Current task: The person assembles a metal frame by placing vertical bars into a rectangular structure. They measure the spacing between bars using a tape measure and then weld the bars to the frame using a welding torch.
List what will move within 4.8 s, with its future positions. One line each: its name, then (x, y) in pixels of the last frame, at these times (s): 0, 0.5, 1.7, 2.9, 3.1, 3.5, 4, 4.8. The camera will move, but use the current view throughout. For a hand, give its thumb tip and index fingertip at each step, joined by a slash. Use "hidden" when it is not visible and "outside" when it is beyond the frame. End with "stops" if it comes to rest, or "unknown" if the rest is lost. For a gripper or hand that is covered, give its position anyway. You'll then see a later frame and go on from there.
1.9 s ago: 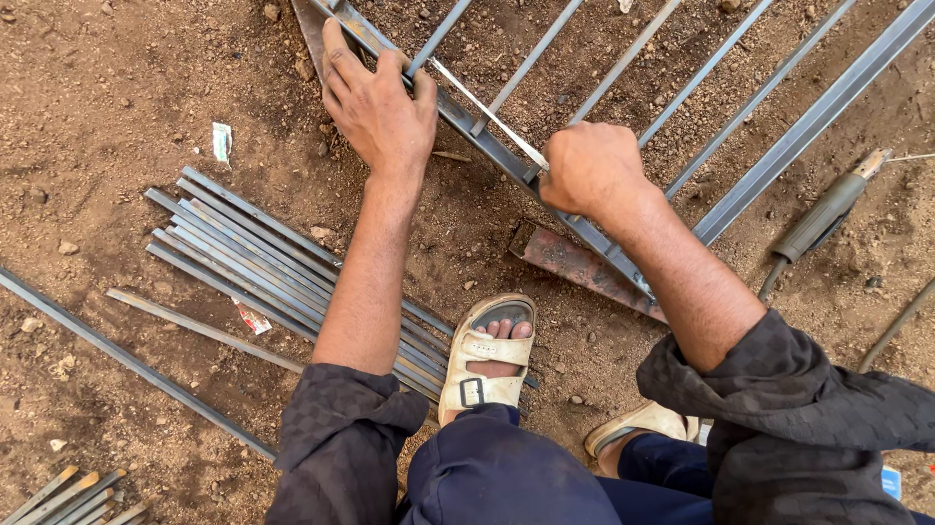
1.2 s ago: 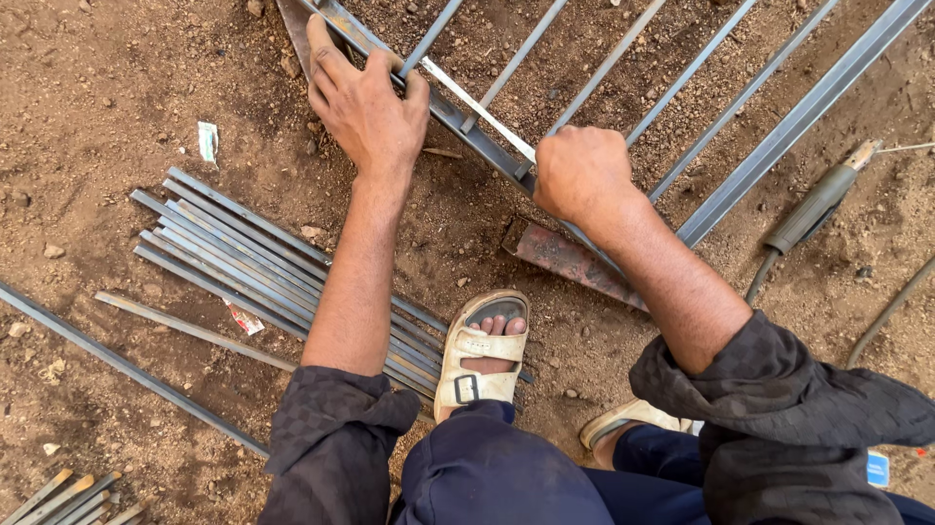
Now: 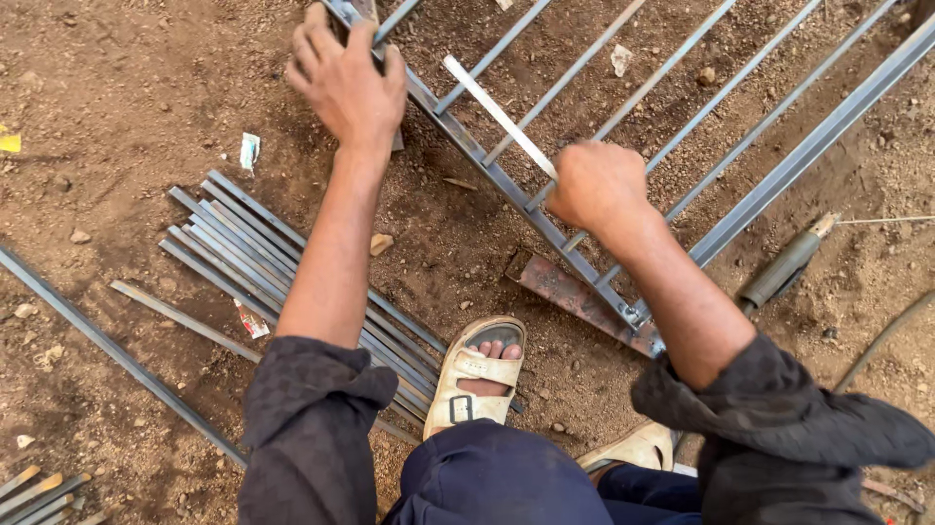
blue tape measure with white blade: (544, 163) (502, 136) (496, 139) (488, 73) (611, 124) (735, 282) (714, 309) (714, 311)
left hand: (383, 51)/(370, 41) (386, 59)/(374, 55) (378, 52)/(359, 39) (388, 53)/(378, 48) (389, 51)/(381, 48) (396, 44)/(382, 39) (396, 38)/(368, 4) (513, 109)/(469, 8)
right hand: (575, 188)/(582, 190) (523, 156)/(540, 152) (523, 153)/(524, 162) (499, 94)/(509, 87) (594, 113)/(607, 99) (732, 262)/(748, 254) (712, 292)/(717, 284) (707, 304)/(716, 285)

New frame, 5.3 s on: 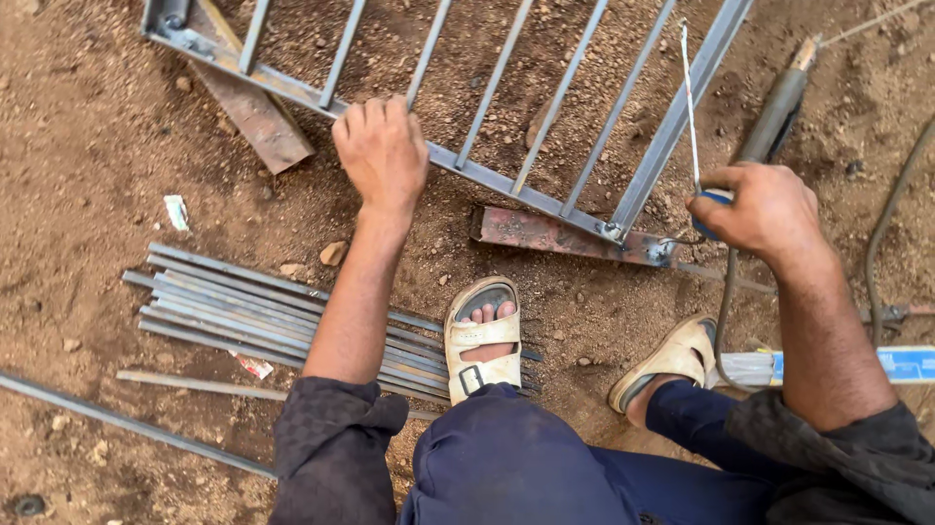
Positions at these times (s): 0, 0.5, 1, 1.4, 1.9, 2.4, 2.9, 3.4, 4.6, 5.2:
blue tape measure with white blade: (709, 210) (715, 204) (712, 206) (712, 207) (707, 210) (704, 212) (700, 213) (658, 215) (658, 254) (556, 204)
left hand: (407, 115)/(397, 104) (408, 111)/(399, 104) (405, 109)/(398, 105) (408, 114)/(401, 108) (408, 117)/(400, 107) (409, 116)/(403, 105) (409, 115)/(403, 104) (408, 120)/(402, 110) (575, 227)/(550, 228) (511, 222)/(525, 216)
right hand: (696, 205)/(706, 181) (705, 201)/(713, 183) (701, 203)/(710, 186) (702, 204)/(709, 187) (701, 208)/(705, 189) (691, 209)/(700, 192) (685, 215)/(693, 199) (657, 237)/(662, 224) (690, 276)/(698, 278) (584, 188)/(566, 185)

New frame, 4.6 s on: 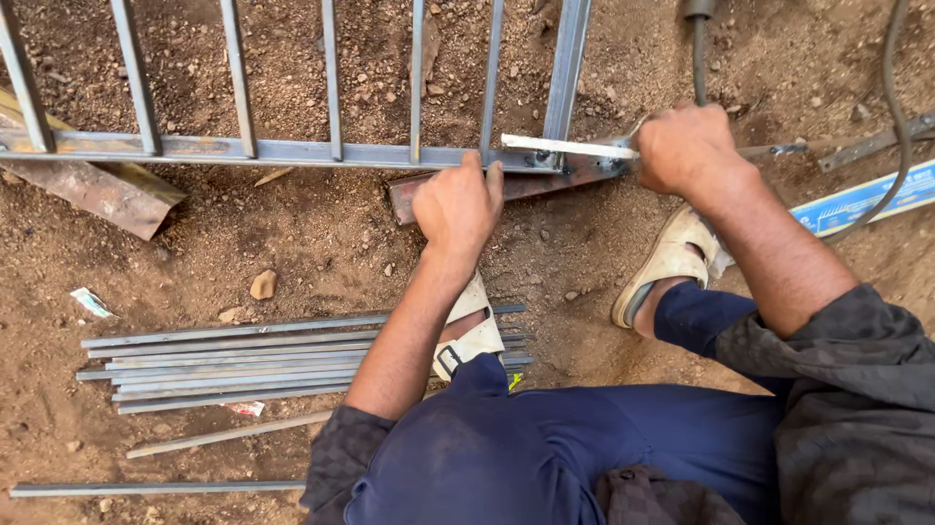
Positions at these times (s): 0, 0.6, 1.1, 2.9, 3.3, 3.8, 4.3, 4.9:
blue tape measure with white blade: (614, 152) (437, 166) (355, 106) (395, 180) (535, 148) (525, 152) (510, 150) (512, 151)
left hand: (497, 165)/(474, 174) (434, 180)/(442, 172) (469, 175)/(453, 181) (410, 184)/(407, 162) (410, 154)/(391, 161) (403, 153)/(397, 161) stops
right hand: (655, 166)/(667, 163) (459, 137)/(445, 138) (380, 83)/(365, 97) (397, 142)/(394, 142) (574, 168)/(582, 151) (567, 171)/(573, 155) (549, 161)/(559, 153) (554, 171)/(567, 148)

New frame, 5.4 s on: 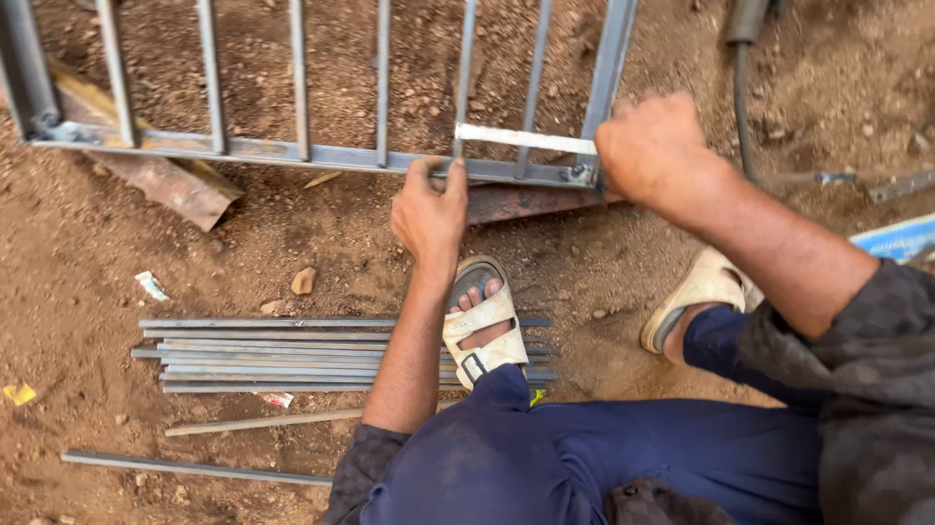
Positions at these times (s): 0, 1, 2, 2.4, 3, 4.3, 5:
blue tape measure with white blade: (581, 146) (518, 156) (524, 154) (522, 152) (544, 135) (443, 151) (448, 151)
left hand: (449, 161)/(428, 158) (399, 158)/(395, 159) (404, 158)/(400, 158) (402, 158)/(399, 160) (403, 155)/(392, 157) (323, 155)/(316, 151) (328, 159)/(325, 153)
right hand: (615, 167)/(628, 152) (558, 173)/(571, 159) (561, 184)/(575, 158) (559, 182)/(572, 156) (574, 150)/(582, 143) (482, 175)/(491, 153) (486, 179)/(500, 151)

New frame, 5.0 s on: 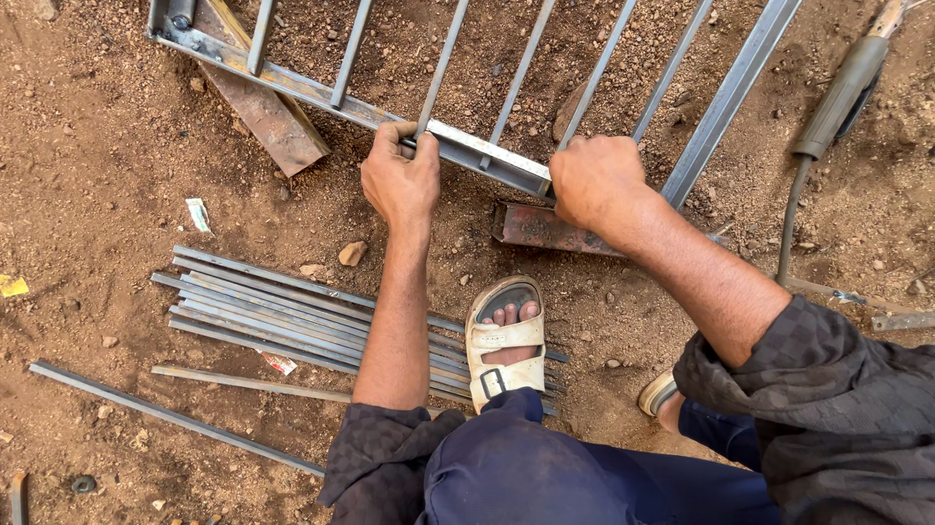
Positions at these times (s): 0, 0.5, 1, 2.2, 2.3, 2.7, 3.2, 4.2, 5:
blue tape measure with white blade: (539, 171) (539, 168) (540, 168) (541, 174) (540, 172) (542, 172) (525, 143) (478, 142) (486, 140)
left hand: (420, 140)/(417, 134) (421, 140)/(417, 135) (422, 141)/(419, 136) (421, 136)/(417, 133) (421, 137)/(417, 134) (420, 138)/(418, 135) (345, 114)/(323, 98) (338, 108)/(336, 104) (346, 109)/(341, 106)
right hand: (566, 207)/(585, 186) (572, 200)/(592, 184) (570, 201)/(594, 185) (563, 205)/(584, 189) (563, 205)/(584, 187) (567, 207)/(591, 191) (554, 164)/(570, 155) (509, 158)/(527, 150) (515, 156)/(534, 148)

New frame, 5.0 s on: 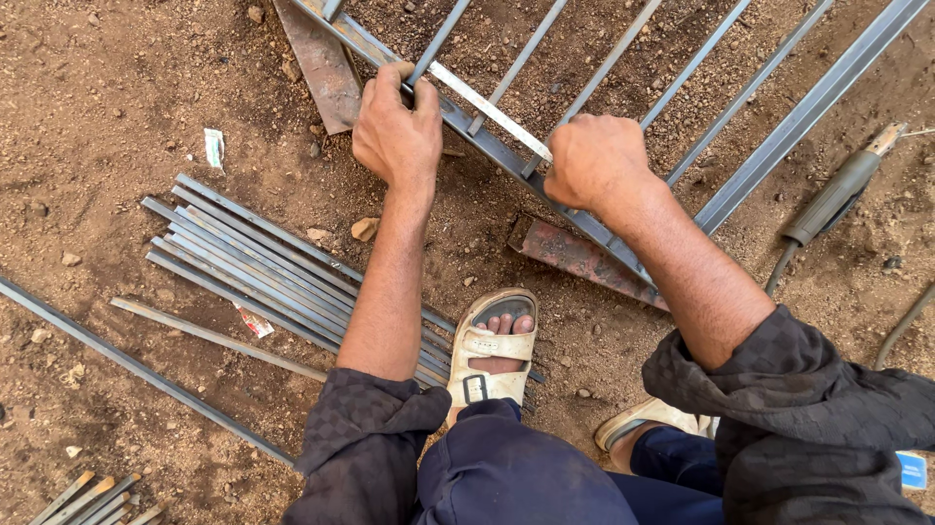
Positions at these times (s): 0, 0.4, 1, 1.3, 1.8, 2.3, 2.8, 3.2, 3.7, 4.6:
blue tape measure with white blade: (542, 152) (564, 138) (473, 93) (482, 93) (489, 94) (489, 93) (479, 60) outside (409, 26) (412, 38)
left hand: (413, 81)/(408, 77) (371, 62)/(337, 38) (335, 27)/(325, 24) (338, 27)/(328, 26) stops
right hand: (566, 174)/(585, 172) (580, 165)/(591, 162) (496, 111)/(521, 107) (504, 110)/(529, 108) (514, 107)/(534, 113) (518, 105)/(537, 111) (526, 81)/(537, 88) (438, 53)/(462, 38) (442, 63)/(465, 57) (438, 64)/(464, 59)

